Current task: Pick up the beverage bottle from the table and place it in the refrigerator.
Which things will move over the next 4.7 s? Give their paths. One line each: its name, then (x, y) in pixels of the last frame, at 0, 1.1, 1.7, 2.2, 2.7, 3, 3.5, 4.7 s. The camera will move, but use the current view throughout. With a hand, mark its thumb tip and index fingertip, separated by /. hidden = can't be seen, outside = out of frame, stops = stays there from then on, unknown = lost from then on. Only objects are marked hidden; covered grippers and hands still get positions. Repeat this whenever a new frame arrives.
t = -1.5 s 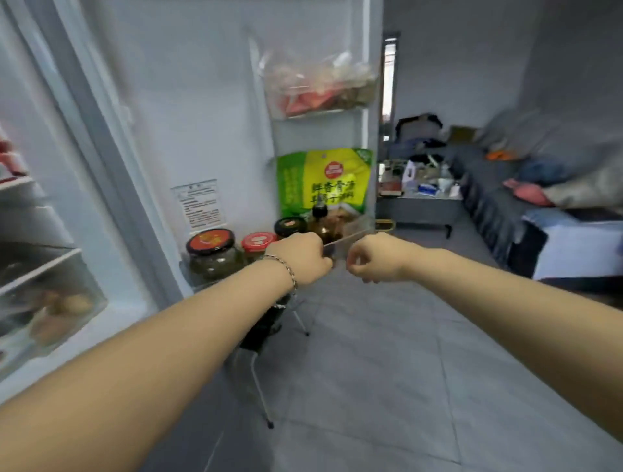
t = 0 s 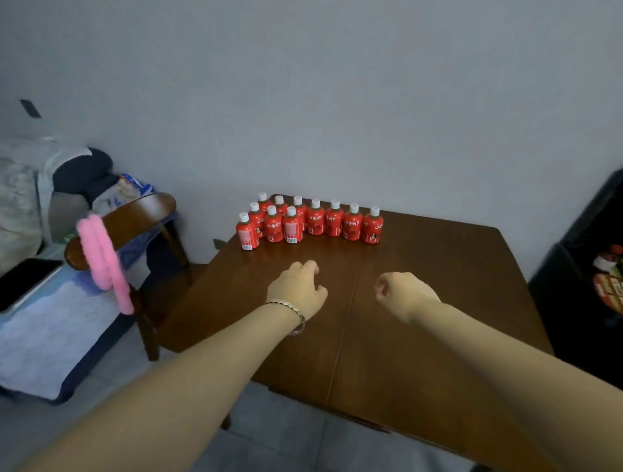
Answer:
red juice bottle: (315, 220) (317, 200) (321, 197) (323, 196) (323, 200) (324, 207) (314, 214) hidden
red juice bottle: (334, 221) (333, 202) (335, 209) (335, 208) (335, 214) (329, 223) (331, 237) hidden
red juice bottle: (352, 224) (346, 200) (348, 203) (346, 203) (347, 204) (344, 212) (363, 222) hidden
red juice bottle: (373, 228) (365, 203) (368, 199) (356, 196) (357, 198) (354, 204) (358, 201) hidden
left hand: (323, 281)/(318, 263) (343, 210)/(329, 209) (340, 214)/(331, 212) (340, 212)/(337, 218) (340, 216)/(335, 211) (335, 223)/(329, 224) (326, 229)/(313, 219) unknown
right hand: (380, 290)/(374, 292) (343, 213)/(360, 218) (358, 211)/(366, 219) (351, 210)/(350, 219) (352, 220)/(351, 218) (347, 229)/(347, 228) (345, 228)/(349, 223) unknown

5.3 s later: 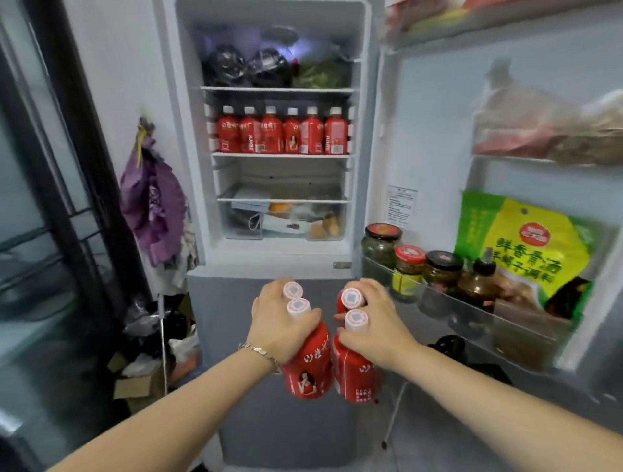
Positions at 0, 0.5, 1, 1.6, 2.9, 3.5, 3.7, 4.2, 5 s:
red juice bottle: (293, 295) (227, 189) (237, 160) (250, 171) hidden hidden hidden hidden hidden
red juice bottle: (308, 355) (241, 218) (256, 173) (271, 177) hidden hidden hidden hidden hidden
red juice bottle: (356, 363) (285, 231) (297, 185) (292, 180) hidden hidden hidden hidden hidden
red juice bottle: (350, 302) (291, 197) (317, 170) (309, 176) hidden hidden hidden hidden hidden
left hand: (319, 309)/(298, 308) (250, 200)/(238, 196) (253, 163)/(240, 159) (276, 186)/(267, 170) (379, 307)/(372, 314) unknown
right hand: (334, 334)/(340, 294) (279, 214)/(288, 190) (304, 167)/(320, 164) (296, 183)/(301, 178) (405, 343)/(408, 348) unknown

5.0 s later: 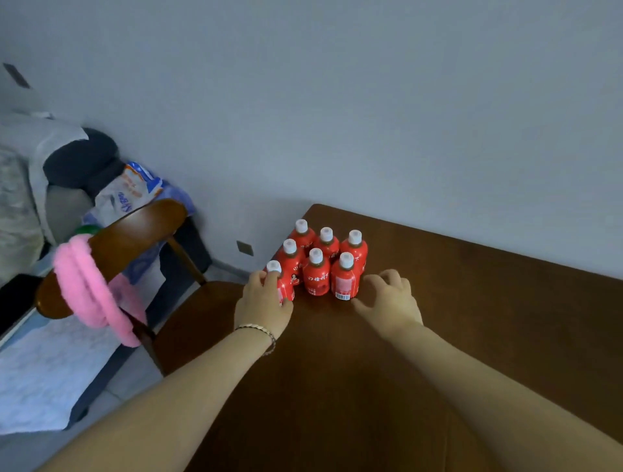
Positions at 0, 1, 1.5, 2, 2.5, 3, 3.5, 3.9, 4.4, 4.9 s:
red juice bottle: (279, 285) (284, 287) (278, 322) outside hidden hidden hidden hidden hidden hidden
red juice bottle: (316, 274) (310, 272) (334, 314) (332, 428) hidden hidden hidden hidden hidden hidden
red juice bottle: (345, 278) (334, 284) (357, 356) outside hidden hidden hidden hidden hidden hidden
left hand: (289, 295)/(276, 268) (293, 263)/(286, 253) (290, 293)/(275, 283) (240, 450)/(206, 451) unknown
right hand: (353, 295)/(364, 275) (304, 263)/(313, 252) (332, 303)/(350, 289) (320, 445)/(332, 392) unknown

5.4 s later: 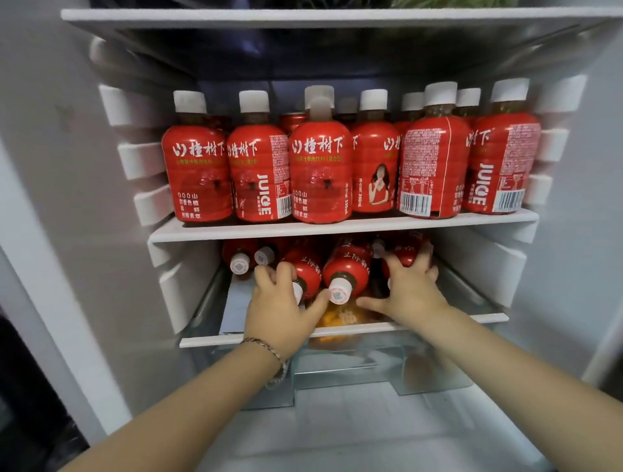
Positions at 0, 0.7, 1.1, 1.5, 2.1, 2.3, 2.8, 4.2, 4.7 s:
red juice bottle: (301, 273) (316, 253) (322, 258) stops
red juice bottle: (403, 257) (409, 252) (410, 245) stops
left hand: (328, 291)/(295, 275) (368, 290)/(341, 256) outside unknown
right hand: (354, 297)/(376, 239) (408, 300)/(406, 258) outside unknown

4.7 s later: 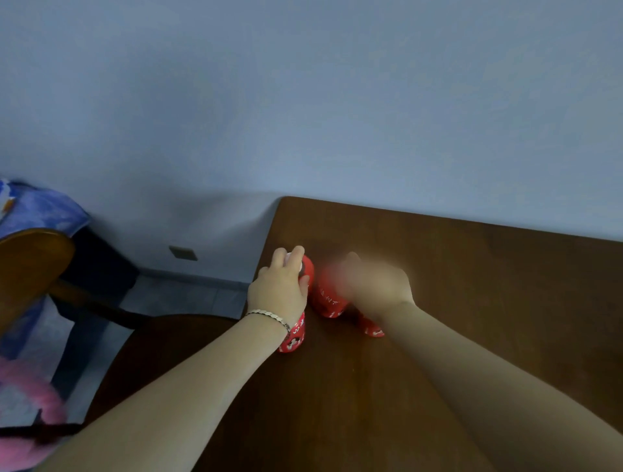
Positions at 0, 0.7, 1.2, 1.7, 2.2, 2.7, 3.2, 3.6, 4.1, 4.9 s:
red juice bottle: (292, 331) (293, 338) (300, 464) hidden hidden hidden hidden hidden hidden hidden
red juice bottle: (301, 269) (304, 271) (317, 373) outside hidden hidden hidden hidden hidden hidden
red juice bottle: (331, 293) (340, 287) (412, 378) outside hidden hidden hidden hidden hidden hidden
red juice bottle: (372, 323) (374, 328) (462, 447) outside hidden hidden hidden hidden hidden hidden
left hand: (305, 267)/(300, 239) (312, 288)/(296, 257) (336, 396)/(307, 359) unknown
right hand: (332, 271)/(350, 265) (342, 280)/(366, 285) (419, 384)/(431, 369) unknown

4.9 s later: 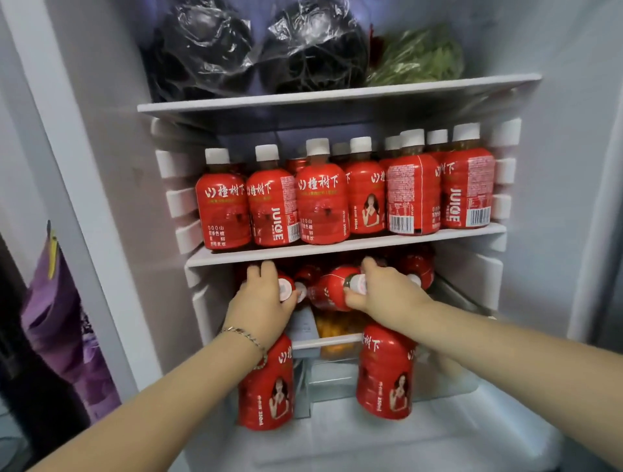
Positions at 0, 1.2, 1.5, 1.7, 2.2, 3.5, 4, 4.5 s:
red juice bottle: (266, 382) (294, 389) (293, 390) (294, 390) (296, 390) (268, 386) (251, 348) (262, 326)
red juice bottle: (282, 289) (269, 299) (269, 299) (270, 299) (273, 299) (284, 302) (300, 314) (307, 310)
red juice bottle: (386, 370) (396, 361) (426, 309) (428, 312) (431, 296) (427, 290) stops
left hand: (300, 284)/(273, 274) (315, 300)/(313, 291) (316, 303)/(314, 294) (315, 303)/(313, 298) (315, 302)/(315, 295) (289, 286)/(283, 276) (252, 267)/(250, 267) (266, 269)/(258, 268)
right hand: (338, 285)/(358, 270) (380, 270)/(384, 262) (432, 225)/(430, 215) (438, 233)/(431, 232) (407, 267)/(442, 249) (279, 330)/(273, 264) (278, 313)/(299, 280) (283, 307)/(307, 268)

